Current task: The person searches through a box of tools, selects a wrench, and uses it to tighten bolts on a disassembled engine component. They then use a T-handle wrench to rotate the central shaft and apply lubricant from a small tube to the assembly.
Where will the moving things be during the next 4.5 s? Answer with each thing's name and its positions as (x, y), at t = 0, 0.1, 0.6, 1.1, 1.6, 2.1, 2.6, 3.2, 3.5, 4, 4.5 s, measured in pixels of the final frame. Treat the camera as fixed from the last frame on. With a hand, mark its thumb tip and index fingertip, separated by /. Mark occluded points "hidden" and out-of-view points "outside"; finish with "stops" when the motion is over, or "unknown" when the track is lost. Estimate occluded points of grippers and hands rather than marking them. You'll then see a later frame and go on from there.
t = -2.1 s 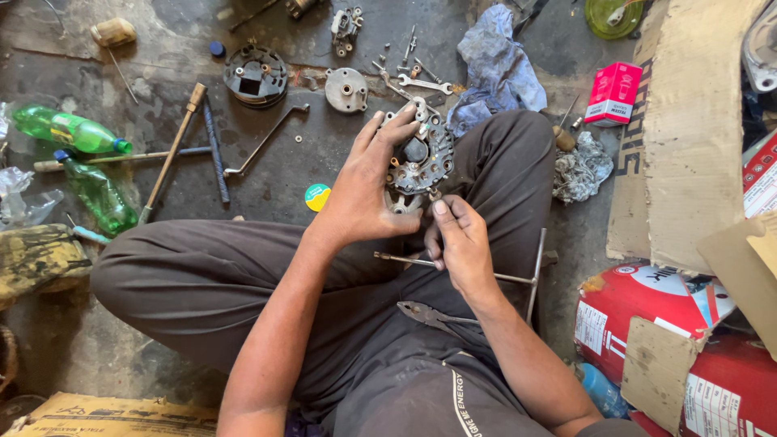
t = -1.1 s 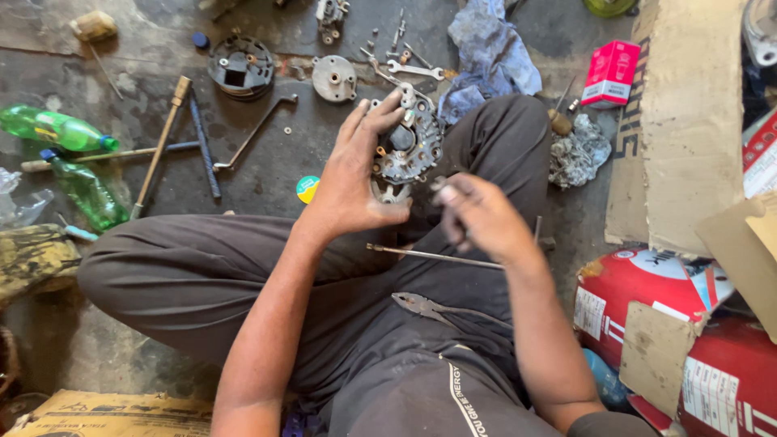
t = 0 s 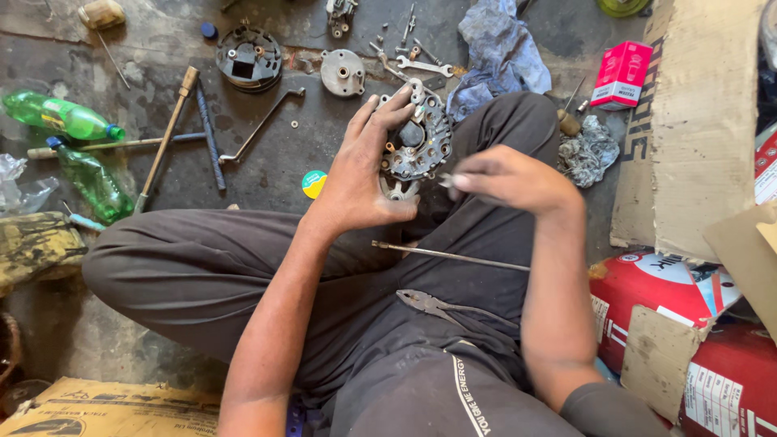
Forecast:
small open-end wrench: (467, 185) (477, 186) (437, 206) (478, 184) (436, 211) (463, 181) (441, 211) (476, 190) (442, 211) (463, 181) (445, 208)
right hand: (458, 179)/(455, 194) (463, 181)/(457, 198) (436, 189)/(427, 203) (463, 182)/(460, 197) (439, 193)/(430, 207) (457, 185)/(456, 199) (443, 193)/(434, 207) (465, 181)/(460, 200) (443, 193)/(433, 207) (458, 183)/(456, 197) (446, 191)/(437, 203)

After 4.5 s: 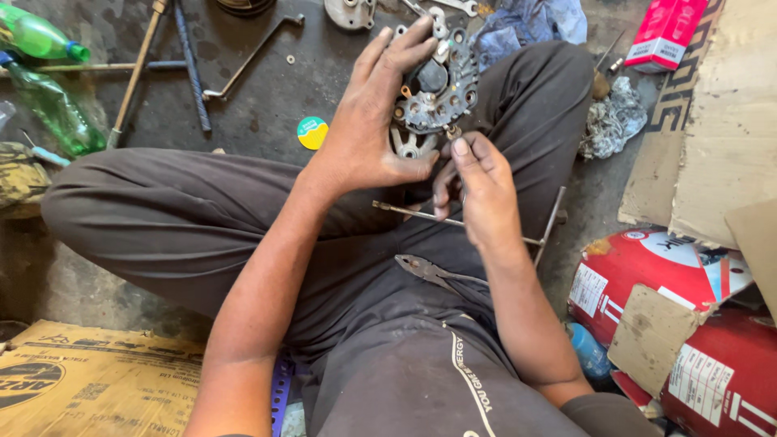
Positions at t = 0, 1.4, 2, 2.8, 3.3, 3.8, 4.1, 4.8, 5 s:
silver metal alternator: (433, 80) (435, 83) (433, 82) (426, 80) (427, 77) (423, 79) (418, 78) stops
small open-end wrench: (456, 164) (438, 173) (440, 176) (464, 160) (468, 145) (464, 139) (461, 139) (442, 167) (434, 168)
left hand: (431, 154)/(428, 43) (424, 168)/(429, 48) (428, 166)/(424, 49) (414, 146)/(434, 47) (437, 127)/(421, 51) (424, 124)/(423, 60) (418, 130)/(417, 60) (408, 135)/(419, 57) (407, 134)/(421, 55)
right hand: (461, 144)/(448, 158) (452, 143)/(438, 160) (447, 157)/(434, 163) (467, 153)/(459, 143) (470, 139)/(465, 135) (459, 131)/(460, 135) (455, 129)/(461, 138) (451, 141)/(431, 154) (443, 138)/(422, 154)

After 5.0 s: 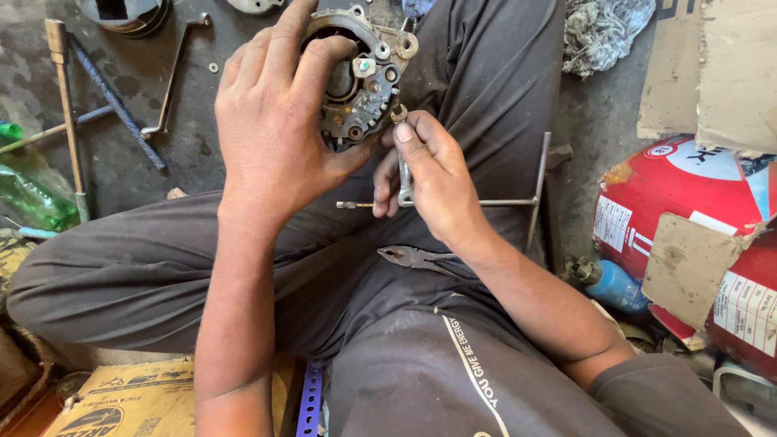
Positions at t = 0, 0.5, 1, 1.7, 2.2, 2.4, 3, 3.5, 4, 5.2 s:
silver metal alternator: (346, 73) (344, 74) (342, 77) (334, 76) (331, 80) (330, 81) (335, 81) (339, 82) (324, 85) (307, 67)
small open-end wrench: (402, 158) (411, 140) (407, 141) (410, 116) (399, 143) (396, 141) (399, 142) (416, 120) (489, 182) (437, 247)
left hand: (359, 134)/(340, 53) (363, 134)/(335, 54) (354, 137)/(331, 58) (347, 138)/(328, 52) (333, 144)/(320, 66) (336, 145)/(321, 65) (345, 144)/(326, 62) (351, 145)/(331, 41) (314, 158)/(245, 71) (326, 139)/(223, 16)
right hand: (402, 125)/(387, 144) (408, 122)/(395, 143) (401, 123)/(393, 145) (406, 115)/(407, 139) (404, 143)/(389, 156) (392, 131)/(381, 142) (384, 135)/(379, 139) (401, 122)/(402, 129) (473, 193)/(481, 179) (329, 127)/outside

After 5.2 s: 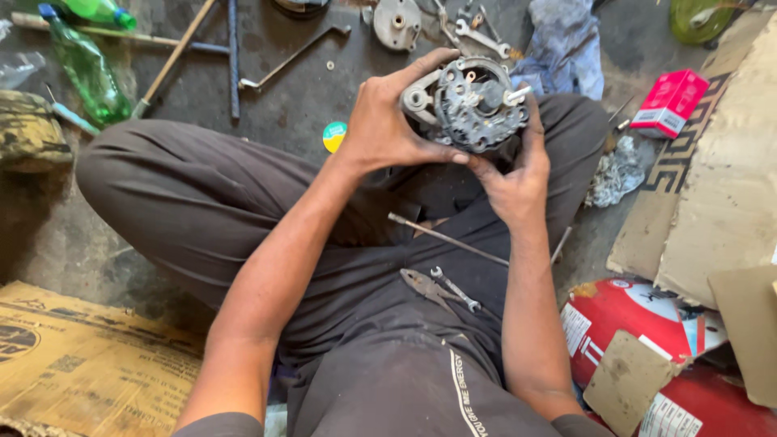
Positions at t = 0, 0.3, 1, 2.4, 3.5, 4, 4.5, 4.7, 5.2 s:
silver metal alternator: (476, 104) (478, 103) (454, 94) (460, 104) (458, 101) (455, 86) (452, 90) (452, 92) (458, 85)
thin steel T-handle socket wrench: (464, 245) (464, 245) (464, 245) (464, 245) (464, 245) (464, 245) (465, 242) (464, 242) (672, 298)
left hand: (463, 156)/(451, 48) (484, 126)/(445, 45) (458, 103)/(409, 58) (456, 148)/(423, 74) (454, 143)/(419, 70) (454, 124)/(415, 52) (435, 58)/(419, 29) (447, 52)/(435, 28) (463, 102)/(439, 20)
right hand: (465, 150)/(526, 83) (504, 132)/(529, 79) (493, 87)/(501, 66) (497, 136)/(511, 90) (494, 122)/(510, 84) (497, 251)/(504, 233) (497, 266)/(505, 247) (495, 274)/(498, 247) (679, 261)/(677, 236)

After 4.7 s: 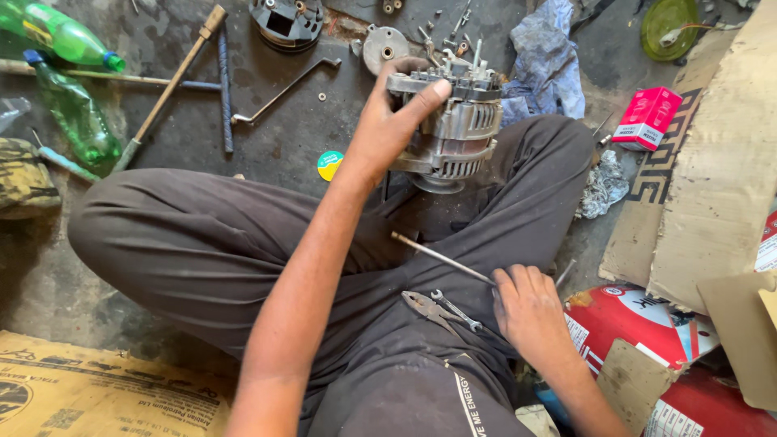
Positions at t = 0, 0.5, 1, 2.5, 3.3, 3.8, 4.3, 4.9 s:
thin steel T-handle socket wrench: (464, 267) (670, 321) (743, 156) (527, 131) (549, 155) (513, 127) (521, 100) (586, 176)
left hand: (441, 90)/(427, 65) (460, 139)/(431, 58) (436, 96)/(434, 53) (433, 82)/(422, 58) (430, 84)/(418, 59) (427, 83)/(416, 56) (423, 85)/(414, 60) (421, 77)/(413, 56)
right hand: (497, 300)/(499, 273) (682, 289)/(676, 262) outside (752, 235)/(698, 226) (725, 270)/(662, 214) (713, 252)/(631, 201) (685, 157)/(625, 109) (570, 209)/(581, 197)

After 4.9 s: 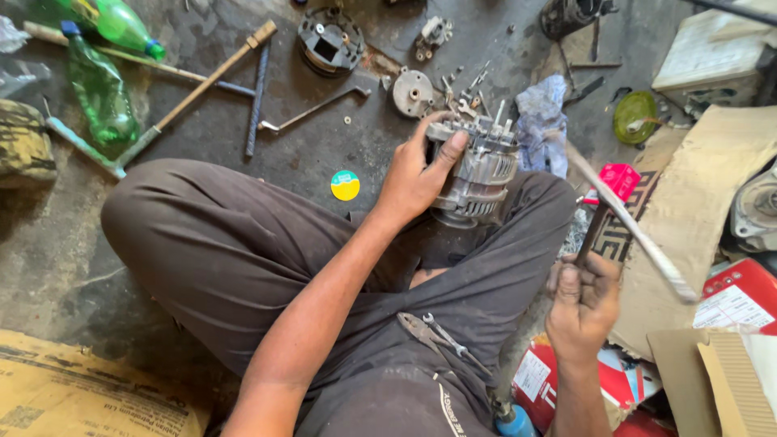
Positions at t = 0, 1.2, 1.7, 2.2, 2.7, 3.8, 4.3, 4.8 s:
thin steel T-handle socket wrench: (588, 243) (587, 296) (551, 270) (532, 258) (530, 256) (576, 249) (578, 288) (479, 313)
left hand: (462, 137)/(451, 115) (463, 137)/(452, 113) (460, 137)/(450, 112) (462, 134)/(451, 108) (462, 133)/(452, 108) (464, 131)/(453, 107) (462, 127)/(459, 108) (469, 127)/(461, 127)
right hand: (568, 267)/(576, 258) (576, 293)/(577, 273) (537, 274)/(537, 257) (518, 271)/(524, 253) (518, 268)/(516, 252) (564, 271)/(548, 267) (608, 278)/(566, 275) (470, 313)/(471, 304)

